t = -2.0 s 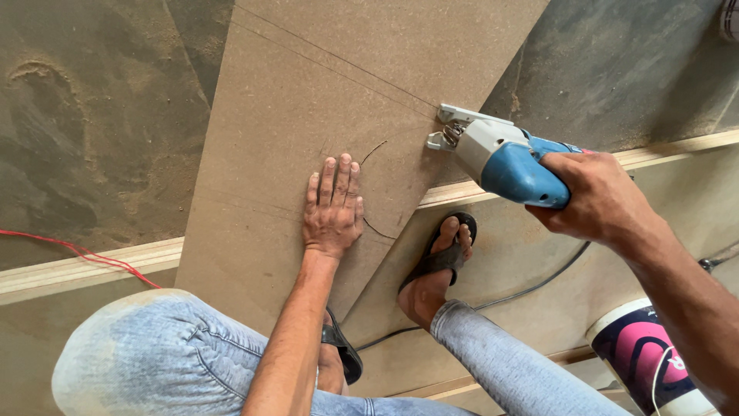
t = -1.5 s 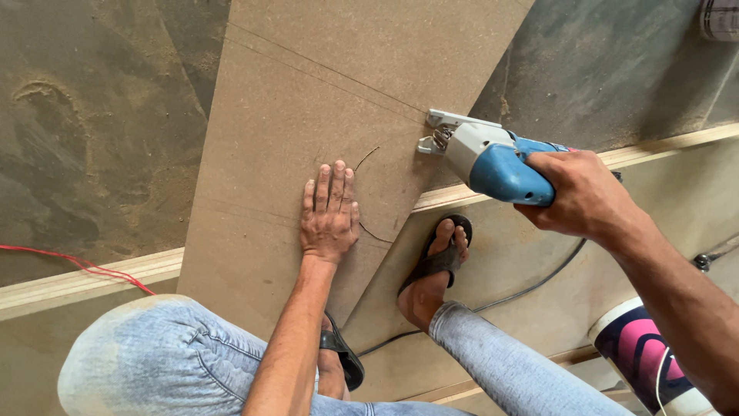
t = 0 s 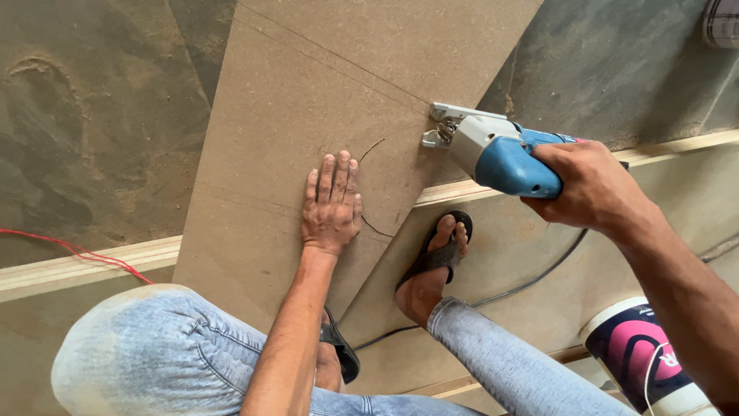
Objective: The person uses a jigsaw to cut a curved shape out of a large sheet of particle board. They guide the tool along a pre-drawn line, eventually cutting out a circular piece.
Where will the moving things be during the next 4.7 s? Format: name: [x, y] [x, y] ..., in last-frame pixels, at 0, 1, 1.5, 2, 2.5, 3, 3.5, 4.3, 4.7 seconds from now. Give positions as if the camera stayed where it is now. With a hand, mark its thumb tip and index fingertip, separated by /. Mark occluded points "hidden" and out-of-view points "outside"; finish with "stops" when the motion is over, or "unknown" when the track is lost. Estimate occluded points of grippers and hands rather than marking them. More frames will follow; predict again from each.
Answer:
left hand: [355, 195]/[352, 160] [357, 193]/[353, 160] [357, 193]/[354, 159] [357, 194]/[352, 159] [357, 194]/[353, 160] [357, 193]/[353, 158] [433, 183]/[420, 163] [482, 166]/[459, 168] [478, 163]/[459, 165]
right hand: [527, 194]/[538, 175] [526, 194]/[538, 174] [528, 190]/[543, 175] [526, 194]/[537, 173] [525, 192]/[539, 174] [536, 184]/[534, 166] [542, 179]/[539, 161] stops

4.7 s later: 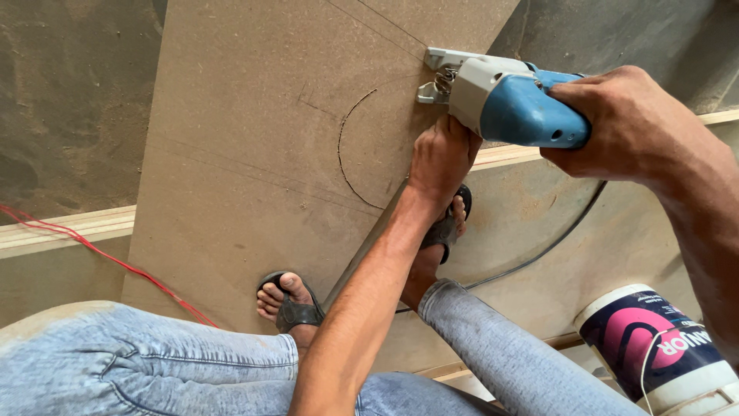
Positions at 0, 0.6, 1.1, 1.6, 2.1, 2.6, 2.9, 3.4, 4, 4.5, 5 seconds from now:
left hand: [481, 126]/[460, 128] [398, 132]/[384, 95] [350, 156]/[347, 111] stops
right hand: [559, 147]/[554, 121] [553, 142]/[555, 120] [550, 149]/[558, 121] [548, 151]/[555, 121] [549, 152]/[555, 122] [549, 151]/[554, 121] [547, 146]/[553, 119] [545, 142]/[551, 119] [539, 142]/[545, 117] [540, 142]/[541, 117] [548, 144]/[551, 119]

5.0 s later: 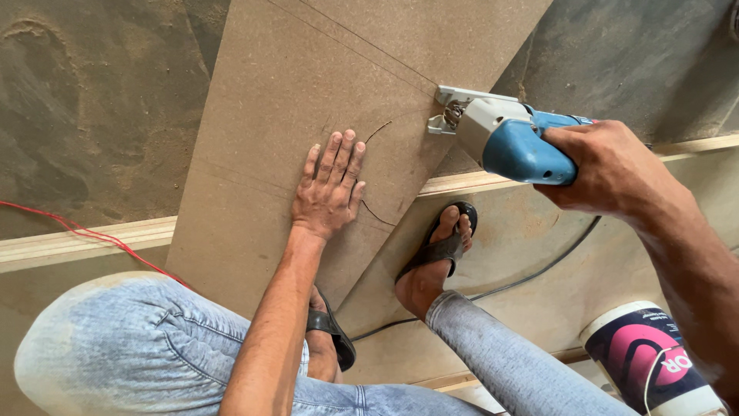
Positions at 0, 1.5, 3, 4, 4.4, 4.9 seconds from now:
blue and grey jigsaw: [509, 138] [500, 140] [493, 139] stops
right hand: [542, 180]/[544, 158] [531, 178]/[535, 166] [527, 178]/[530, 163] [525, 183]/[526, 164] stops

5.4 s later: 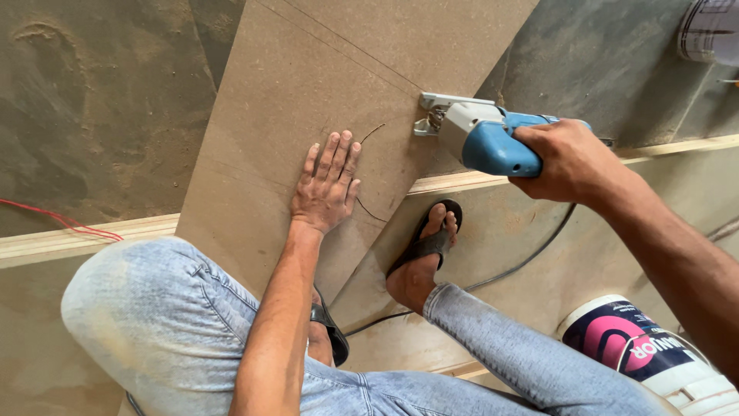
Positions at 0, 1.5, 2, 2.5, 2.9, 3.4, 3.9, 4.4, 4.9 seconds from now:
right hand: [516, 172]/[518, 156] [512, 170]/[516, 154] [510, 168]/[513, 154] stops

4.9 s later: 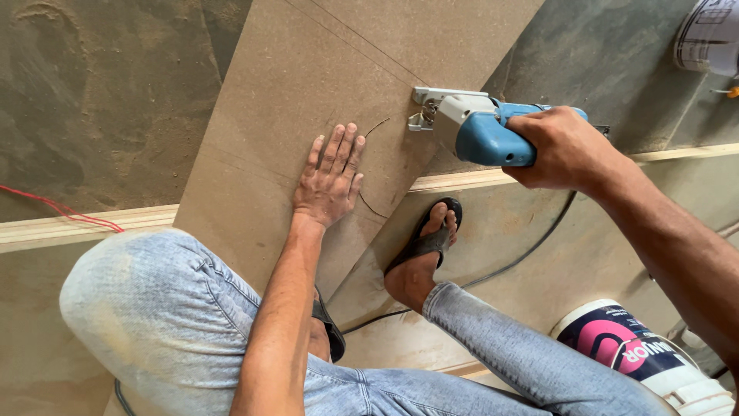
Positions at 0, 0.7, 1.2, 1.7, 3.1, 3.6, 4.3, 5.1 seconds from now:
right hand: [513, 163]/[512, 147] [508, 160]/[507, 146] [512, 160]/[510, 144] [511, 158]/[510, 141] [513, 155]/[511, 134] [512, 154]/[507, 134] stops

